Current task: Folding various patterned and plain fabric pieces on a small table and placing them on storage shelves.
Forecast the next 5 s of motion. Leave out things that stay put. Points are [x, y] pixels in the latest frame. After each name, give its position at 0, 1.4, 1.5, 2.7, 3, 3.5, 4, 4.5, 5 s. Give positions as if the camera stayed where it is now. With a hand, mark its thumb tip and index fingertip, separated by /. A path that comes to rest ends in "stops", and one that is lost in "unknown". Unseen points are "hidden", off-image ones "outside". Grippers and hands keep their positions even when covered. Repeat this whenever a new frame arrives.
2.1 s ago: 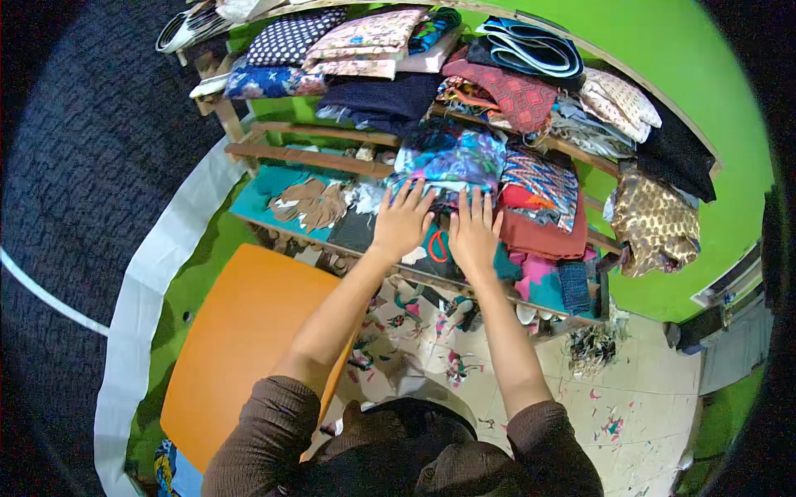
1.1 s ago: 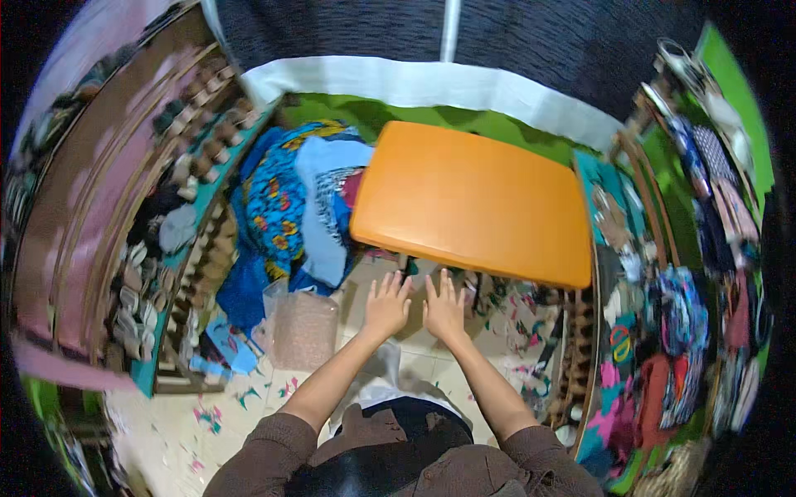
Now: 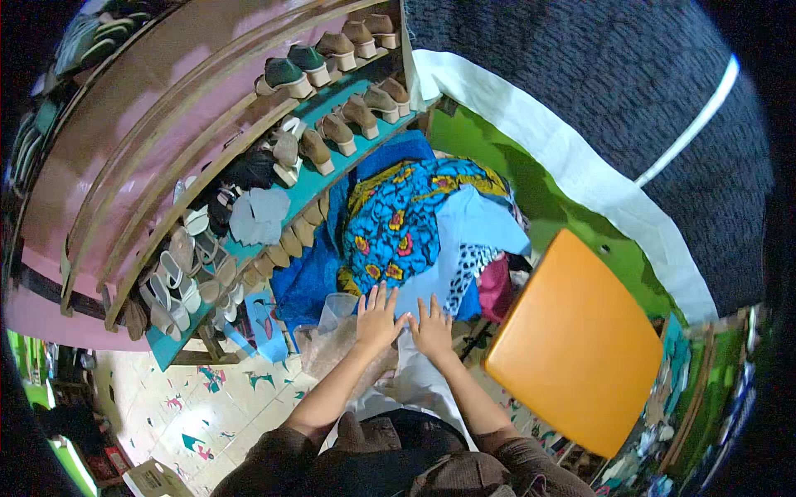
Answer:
blue floral fabric with black and gold border: [396, 224] [416, 194] [417, 194] [584, 288] [626, 348] [571, 353] [577, 360] [579, 369] [583, 386]
left hand: [407, 315]/[394, 289] [412, 191]/[411, 188] [415, 189]/[414, 185] [514, 306]/[526, 293] [607, 337]/[621, 328] [570, 407]/[576, 392] [564, 358]/[562, 345] [572, 411]/[578, 408] [577, 451]/[575, 438]
right hand: [409, 319]/[422, 299] [440, 196]/[441, 171] [441, 196]/[442, 171] [649, 339]/[664, 321] [683, 372]/[692, 362] [602, 418]/[598, 413] [572, 429]/[564, 423] [575, 420]/[567, 413] [598, 411]/[602, 401]

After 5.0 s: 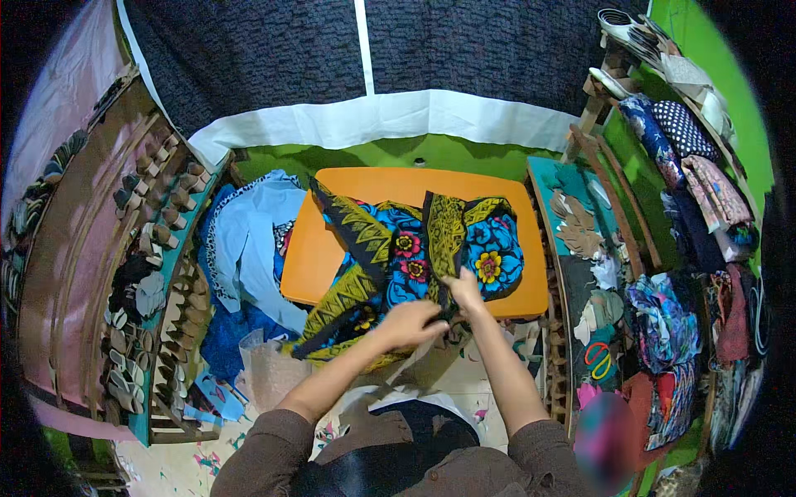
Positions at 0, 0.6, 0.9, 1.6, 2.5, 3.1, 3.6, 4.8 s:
blue floral fabric with black and gold border: [404, 263] [422, 262] [419, 265] [404, 273] [398, 272] [389, 271] [384, 272] [414, 217]
left hand: [440, 322]/[429, 312] [366, 270]/[359, 272] [386, 286]/[373, 289] [330, 272]/[311, 265] [402, 304]/[400, 290] [414, 261]/[411, 257] [432, 285]/[436, 275] [364, 147]/[362, 148]
right hand: [442, 274]/[446, 263] [518, 258]/[521, 254] [497, 255]/[498, 252] [508, 258]/[515, 255] [470, 253]/[473, 258] [449, 261]/[452, 267] [471, 241]/[478, 237] [480, 152]/[484, 163]

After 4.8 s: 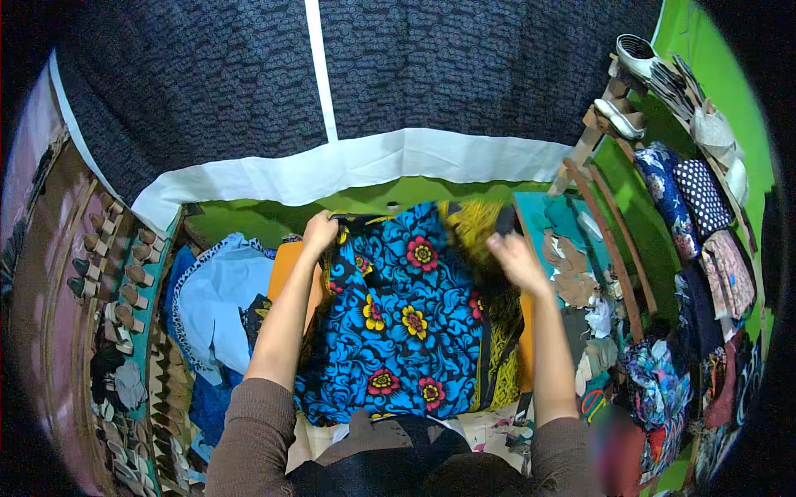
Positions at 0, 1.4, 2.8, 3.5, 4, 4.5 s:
blue floral fabric with black and gold border: [404, 317] [420, 337] [402, 359] [420, 464] outside outside
left hand: [332, 219]/[329, 216] [400, 264]/[408, 251] [391, 299]/[388, 293] [411, 455]/[423, 449] outside outside
right hand: [484, 244]/[487, 251] [530, 372]/[498, 356] [430, 304]/[420, 284] [496, 443]/[496, 433] outside outside

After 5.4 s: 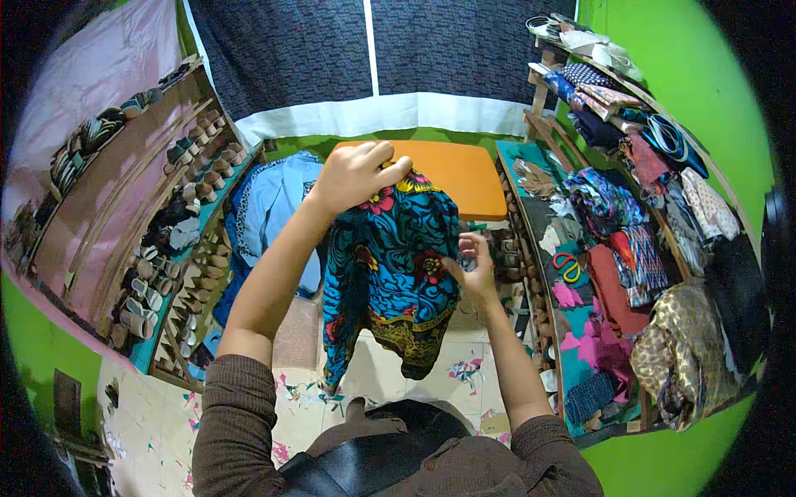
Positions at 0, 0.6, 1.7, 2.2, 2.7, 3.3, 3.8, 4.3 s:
blue floral fabric with black and gold border: [392, 267] [409, 242] [392, 237] [377, 225] [385, 221] [396, 221] [384, 186] [402, 148]
left hand: [390, 173]/[405, 161] [395, 167]/[408, 155] [363, 142]/[378, 125] [342, 126]/[356, 107] [306, 134]/[310, 117] [304, 150]/[297, 143] [321, 124]/[316, 120] [340, 105]/[337, 102]
right hand: [444, 257]/[458, 240] [436, 220]/[449, 199] [432, 266]/[433, 253] [417, 283]/[429, 275] [479, 219]/[484, 217] [480, 209]/[473, 203] [467, 175]/[466, 163] [467, 111]/[463, 105]

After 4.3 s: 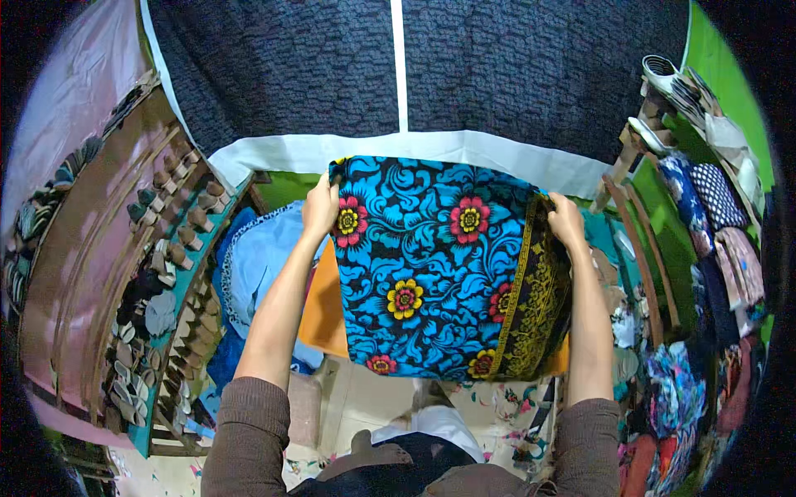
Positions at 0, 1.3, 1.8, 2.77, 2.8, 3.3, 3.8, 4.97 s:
blue floral fabric with black and gold border: [442, 267] [447, 300] [445, 304] [456, 383] [458, 391] [462, 438] [450, 323] [444, 309]
left hand: [339, 180]/[334, 170] [371, 318]/[363, 300] [391, 339]/[369, 322] [331, 378]/[326, 365] [328, 382]/[325, 367] [291, 358]/[299, 351] [345, 236]/[344, 240] [398, 246]/[394, 230]
right hand: [554, 213]/[548, 195] [519, 316]/[531, 303] [527, 330]/[543, 328] [578, 364]/[588, 352] [582, 368]/[590, 356] [602, 375]/[604, 370] [552, 255]/[548, 257] [529, 258]/[536, 249]

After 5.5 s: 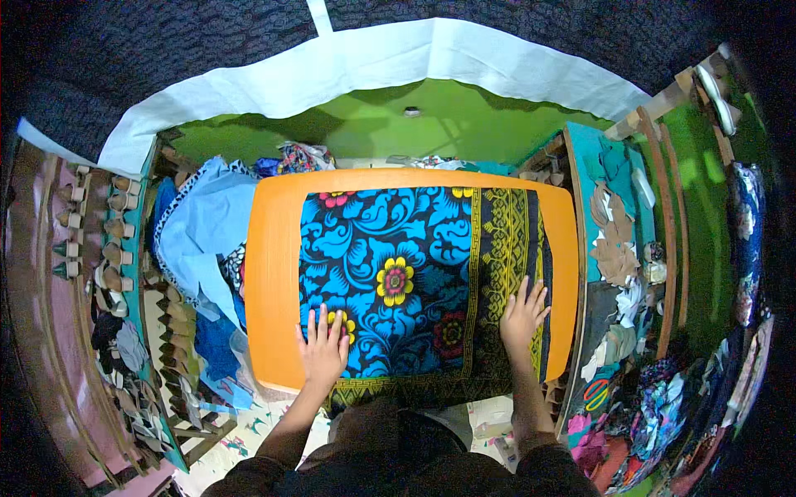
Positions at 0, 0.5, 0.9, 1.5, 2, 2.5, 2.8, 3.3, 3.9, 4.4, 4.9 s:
blue floral fabric with black and gold border: [420, 288] [420, 288] [420, 288] [420, 288] [420, 288] [422, 304] [424, 315] [436, 278] [426, 250] [425, 253] [439, 249]
left hand: [353, 335]/[345, 311] [359, 376]/[351, 355] [405, 395]/[407, 376] [417, 378]/[437, 367] [420, 397]/[433, 384] [386, 396]/[391, 384] [363, 408]/[365, 399] [328, 293]/[339, 275] [397, 271]/[397, 242] [409, 327]/[410, 290] [388, 325]/[379, 294]
right hand: [509, 297]/[525, 277] [500, 339]/[507, 319] [483, 365]/[488, 346] [454, 400]/[454, 379] [449, 391]/[443, 379] [453, 395]/[451, 390] [485, 384]/[480, 379] [543, 289]/[541, 270] [444, 277]/[444, 250] [495, 296]/[498, 273] [530, 261]/[537, 240]

